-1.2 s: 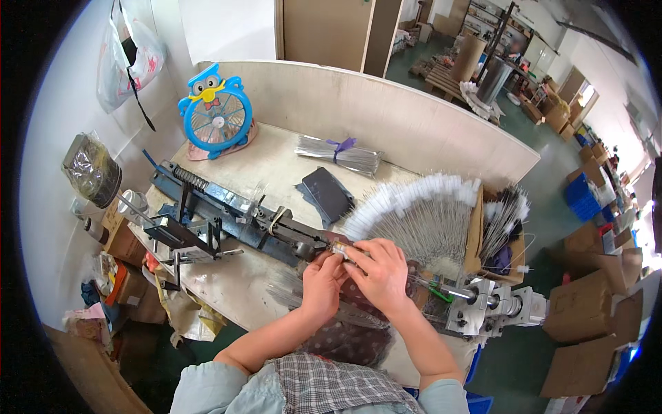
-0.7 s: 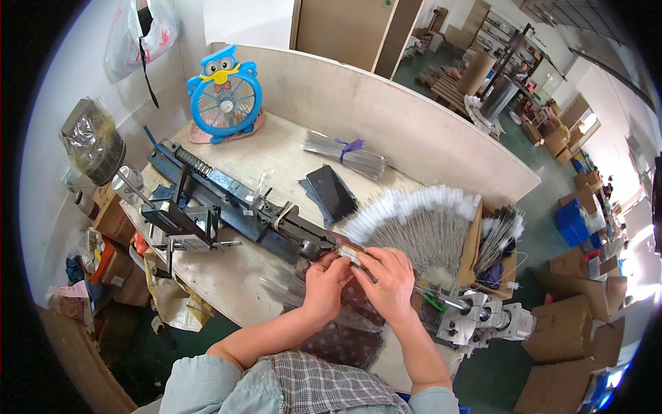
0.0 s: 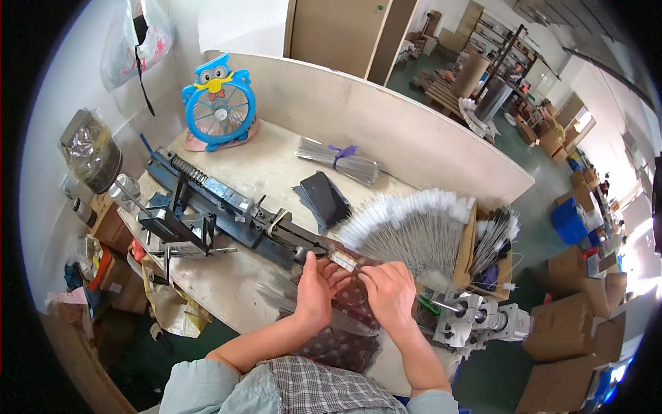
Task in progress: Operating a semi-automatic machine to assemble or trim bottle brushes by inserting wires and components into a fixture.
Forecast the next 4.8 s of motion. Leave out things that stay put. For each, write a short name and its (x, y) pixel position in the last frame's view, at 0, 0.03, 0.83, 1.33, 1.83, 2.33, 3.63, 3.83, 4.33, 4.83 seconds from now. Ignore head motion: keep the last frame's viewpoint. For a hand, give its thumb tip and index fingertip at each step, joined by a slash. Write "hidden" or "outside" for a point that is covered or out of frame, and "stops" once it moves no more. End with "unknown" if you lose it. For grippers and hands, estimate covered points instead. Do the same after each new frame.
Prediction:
brass bristle clip: (345, 259) (346, 259) (338, 273) (338, 273) (338, 273) (338, 273) (338, 273) (338, 273) (336, 271) (338, 283)
white-wrapped clamp handle: hidden hidden (326, 284) (326, 284) (338, 288) (295, 268) (294, 265) (323, 281) (324, 275) (314, 274)
white-bristled wire bottle brush: (342, 263) (343, 263) (359, 261) (359, 261) (359, 261) (359, 261) hidden hidden hidden hidden
thin metal stem wire: hidden hidden hidden hidden (352, 319) (440, 246) (394, 281) (396, 283) (374, 273) (374, 273)
left hand: (310, 253)/(338, 258) (310, 253)/(338, 259) (174, 262)/(182, 262) (188, 272)/(196, 272) (339, 277)/(341, 282) (367, 316)/(373, 318) (289, 259)/(301, 264) (325, 281)/(309, 290) (322, 286)/(319, 283) (222, 252)/(229, 258)
right hand: (361, 278)/(368, 266) (362, 279)/(368, 269) (361, 323)/(363, 318) (376, 319)/(377, 317) (380, 329)/(377, 319) (464, 293)/(465, 284) (328, 255)/(330, 253) (330, 257)/(332, 255) (340, 285)/(342, 275) (342, 290)/(346, 280)

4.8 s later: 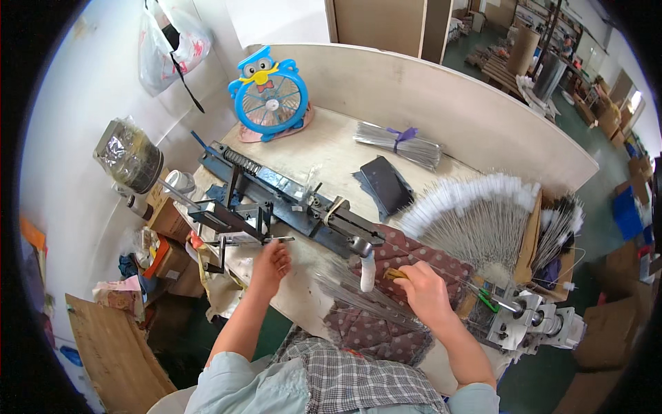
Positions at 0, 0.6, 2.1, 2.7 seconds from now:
brass bristle clip: (394, 274) (422, 255) (400, 253) (400, 246)
small tuft of white bristles: hidden (388, 275) (394, 248) (396, 248)
left hand: (277, 241)/(285, 246) (376, 279)/(381, 282) (377, 244)/(395, 247) (394, 253)/(397, 250)
right hand: (398, 282)/(402, 272) (433, 266)/(436, 254) (397, 257)/(405, 240) (410, 262)/(411, 249)

